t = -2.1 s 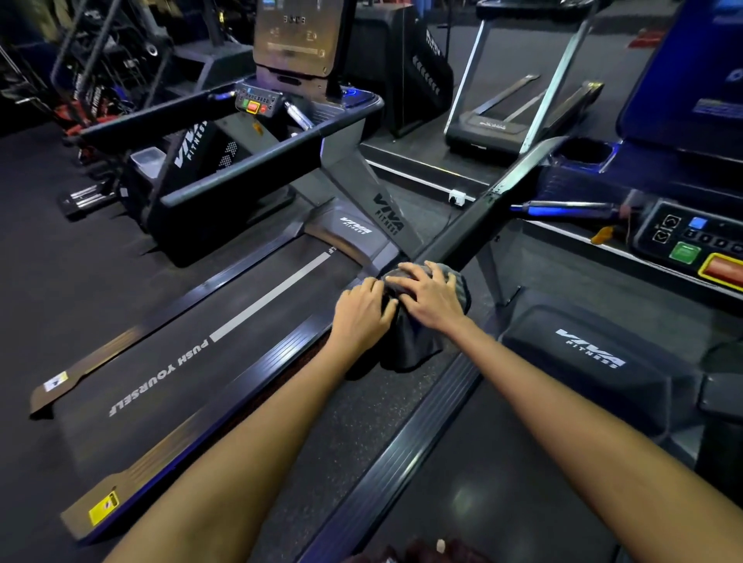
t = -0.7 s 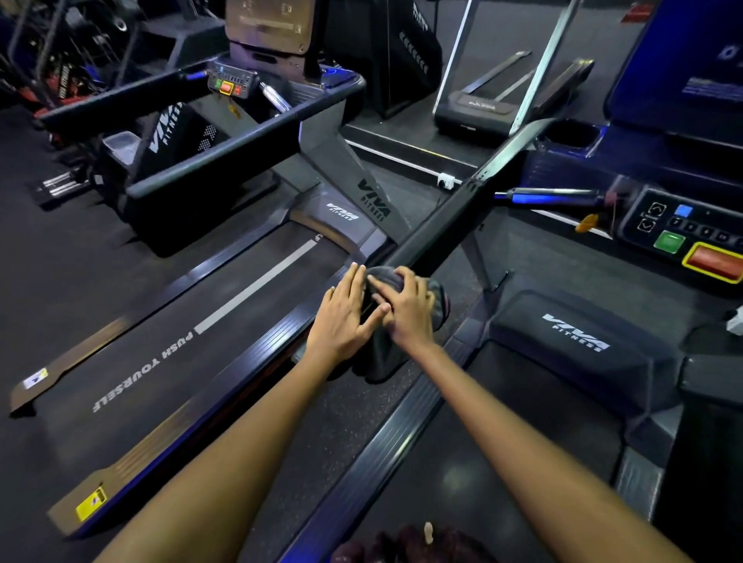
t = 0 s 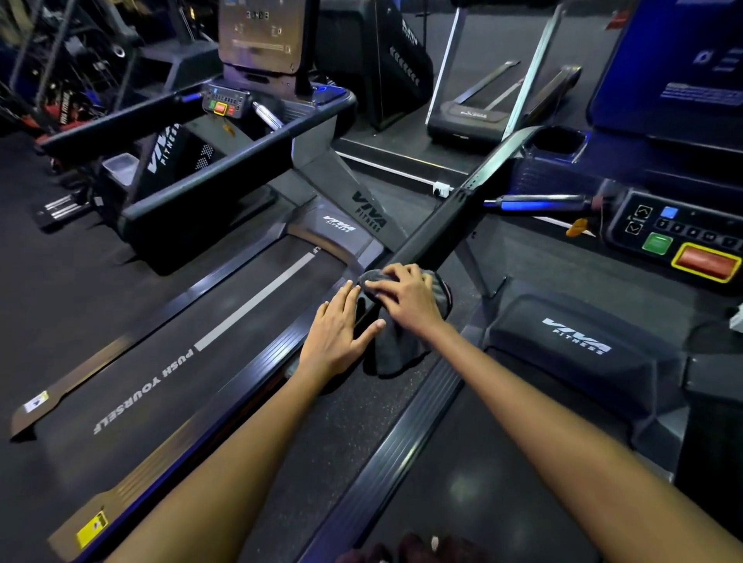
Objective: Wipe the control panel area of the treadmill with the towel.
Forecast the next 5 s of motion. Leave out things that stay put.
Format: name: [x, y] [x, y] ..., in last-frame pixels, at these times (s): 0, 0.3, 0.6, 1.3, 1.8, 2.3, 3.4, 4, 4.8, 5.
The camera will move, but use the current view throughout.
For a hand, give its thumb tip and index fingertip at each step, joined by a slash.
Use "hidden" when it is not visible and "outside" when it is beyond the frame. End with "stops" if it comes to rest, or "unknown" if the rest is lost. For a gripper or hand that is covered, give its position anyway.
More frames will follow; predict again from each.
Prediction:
grey and pink towel: [401, 325] [420, 297] [416, 293] [423, 294] [422, 298] [417, 302] [324, 401] [334, 396] [359, 364] [353, 372]
left hand: [384, 321]/[358, 286] [384, 321]/[361, 301] [390, 305]/[360, 295] [416, 316]/[375, 269] [418, 319]/[377, 269] [416, 323]/[377, 270] [322, 348]/[335, 321] [323, 353]/[339, 322] [340, 362]/[338, 319] [348, 366]/[338, 322]
right hand: [375, 292]/[368, 284] [392, 260]/[403, 250] [398, 267]/[405, 249] [405, 265]/[402, 250] [408, 275]/[402, 262] [400, 275]/[397, 259] [332, 374]/[345, 357] [340, 370]/[354, 350] [365, 334]/[374, 320] [357, 347]/[364, 332]

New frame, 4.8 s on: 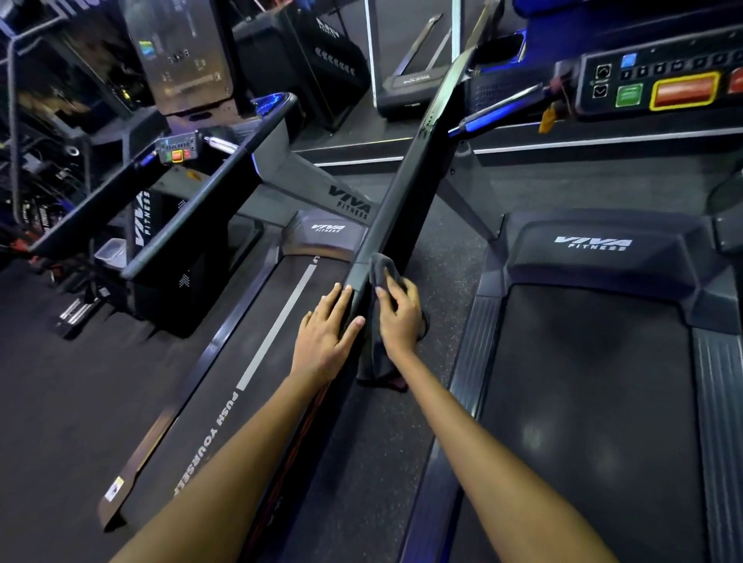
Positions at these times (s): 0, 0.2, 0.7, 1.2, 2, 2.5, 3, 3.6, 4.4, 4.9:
grey and pink towel: [383, 319] [380, 327] [403, 308] [405, 288] [409, 287] [414, 262] [420, 244] [421, 225] [433, 220] [437, 210]
left hand: [362, 316]/[347, 283] [369, 315]/[349, 286] [400, 304]/[365, 264] [392, 297]/[364, 262] [387, 238]/[384, 220] [389, 240]/[378, 217] [390, 241]/[381, 219] [411, 205]/[390, 207] [414, 206]/[390, 186] [422, 190]/[392, 170]
right hand: [378, 288]/[383, 274] [374, 302]/[377, 288] [399, 276]/[402, 265] [401, 255]/[406, 246] [411, 245]/[416, 240] [412, 222]/[414, 221] [414, 211]/[417, 207] [414, 197]/[419, 190] [428, 181]/[430, 179] [436, 173]/[440, 165]

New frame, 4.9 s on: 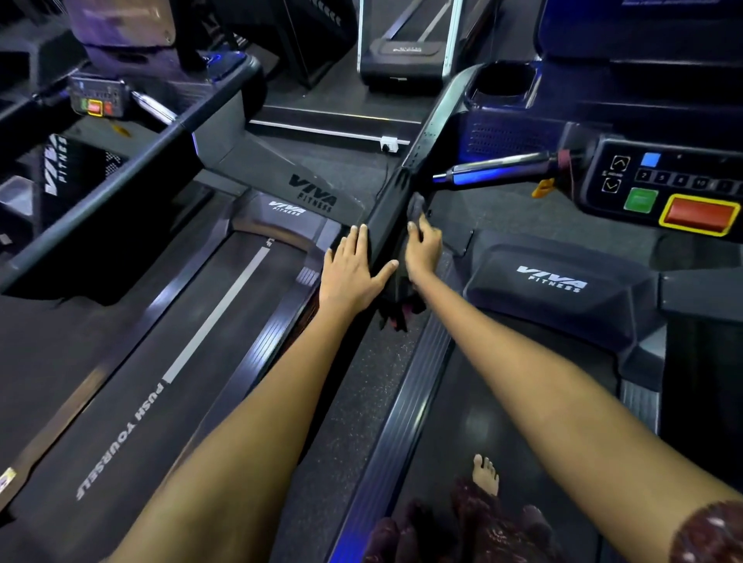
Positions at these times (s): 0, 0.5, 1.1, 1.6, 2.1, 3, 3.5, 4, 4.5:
grey and pink towel: [406, 269] [419, 262] [426, 242] [425, 234] [435, 217] [439, 214] [436, 210] [431, 211] [437, 207]
left hand: [392, 260]/[360, 223] [395, 261]/[359, 220] [398, 265]/[358, 223] [400, 266]/[352, 221] [399, 265]/[347, 223] [404, 226]/[374, 240] [399, 203]/[373, 191] [400, 202]/[374, 189] [406, 209]/[389, 187]
right hand: [411, 228]/[417, 216] [419, 215]/[425, 209] [386, 218]/[377, 205] [385, 204]/[379, 194] [401, 176]/[394, 170] [410, 168]/[401, 166] [397, 164]/[389, 165] [401, 162]/[401, 154] [402, 169]/[395, 159]

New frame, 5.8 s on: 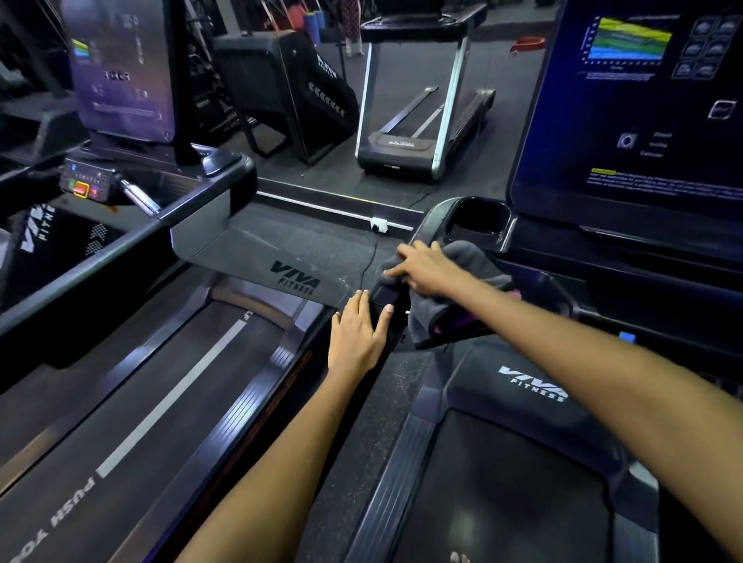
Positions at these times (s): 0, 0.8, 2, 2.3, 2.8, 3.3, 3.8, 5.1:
grey and pink towel: [447, 296] [452, 270] [449, 292] [461, 283] [450, 282] [444, 282] [460, 270] [459, 247]
left hand: [387, 307]/[363, 289] [390, 308]/[360, 291] [406, 315]/[358, 286] [414, 324]/[364, 286] [420, 297]/[388, 261] stops
right hand: [402, 274]/[384, 271] [418, 257]/[397, 257] [403, 294]/[379, 287] [414, 272]/[396, 267] [418, 261]/[404, 254] [419, 261]/[403, 251] [430, 241]/[417, 237] [413, 242]/[398, 240]

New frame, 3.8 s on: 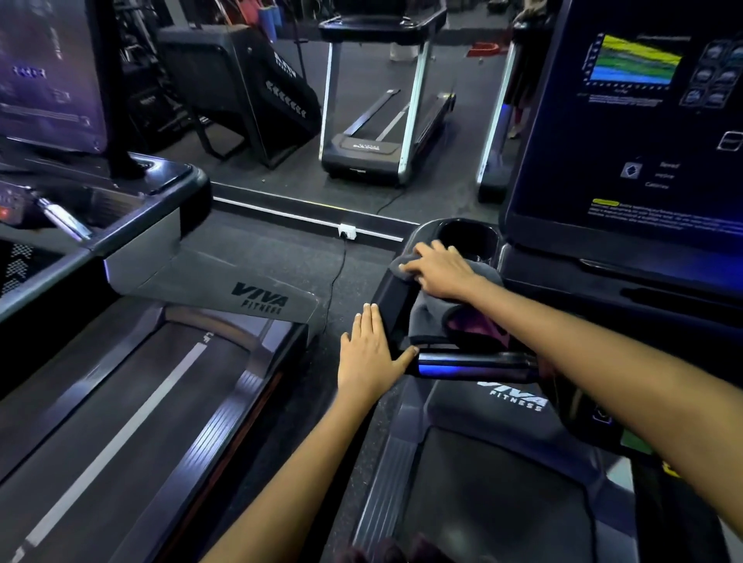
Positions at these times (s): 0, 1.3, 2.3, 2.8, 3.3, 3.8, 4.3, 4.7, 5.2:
grey and pink towel: [450, 304] [449, 278] [449, 274] [445, 272] [457, 271] [454, 287] [462, 340] [482, 338] [476, 316]
left hand: [414, 344]/[369, 301] [411, 339]/[370, 299] [424, 313]/[381, 275] [428, 313]/[381, 274] [425, 311]/[381, 274] [424, 313]/[381, 275] [398, 296]/[386, 277] [405, 292]/[387, 281] [407, 290]/[387, 281]
right hand: [417, 273]/[401, 267] [397, 274]/[380, 270] [427, 235]/[427, 229] [423, 231]/[428, 224] [468, 232]/[476, 230] [462, 250]/[472, 245] [466, 291]/[476, 290] [474, 286]/[486, 273] [456, 274]/[442, 270]

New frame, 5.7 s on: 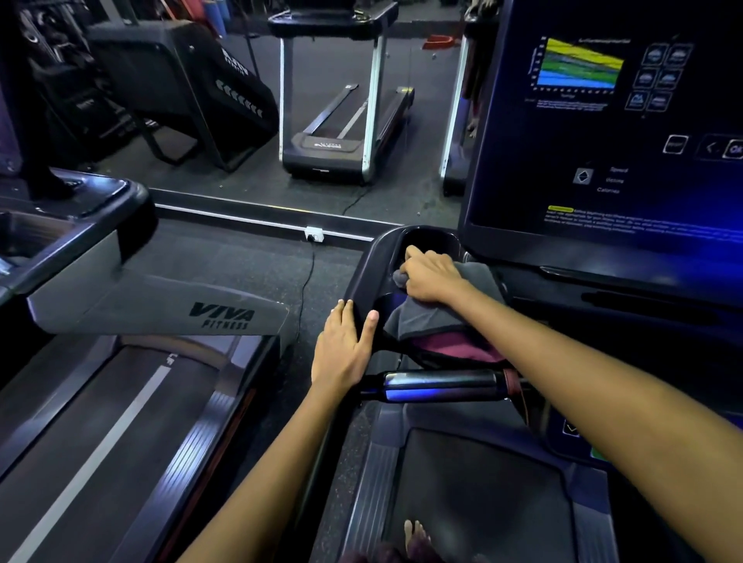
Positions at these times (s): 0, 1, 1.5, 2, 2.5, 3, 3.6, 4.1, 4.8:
grey and pink towel: [450, 316] [471, 303] [475, 292] [467, 325] [416, 305] [459, 315] [458, 313] [436, 307] [424, 285]
left hand: [373, 315]/[348, 299] [378, 317]/[348, 298] [369, 317]/[346, 299] [368, 312]/[349, 298] [368, 313]/[349, 298] [374, 321]/[348, 300] [386, 286]/[361, 261] [384, 288]/[373, 263] [387, 282]/[376, 263]
right hand: [408, 277]/[408, 277] [423, 273]/[421, 270] [427, 286]/[438, 281] [429, 279]/[424, 280] [399, 255]/[411, 240] [424, 277]/[428, 264] [427, 278]/[432, 274] [422, 258]/[423, 251] [421, 249]/[423, 243]

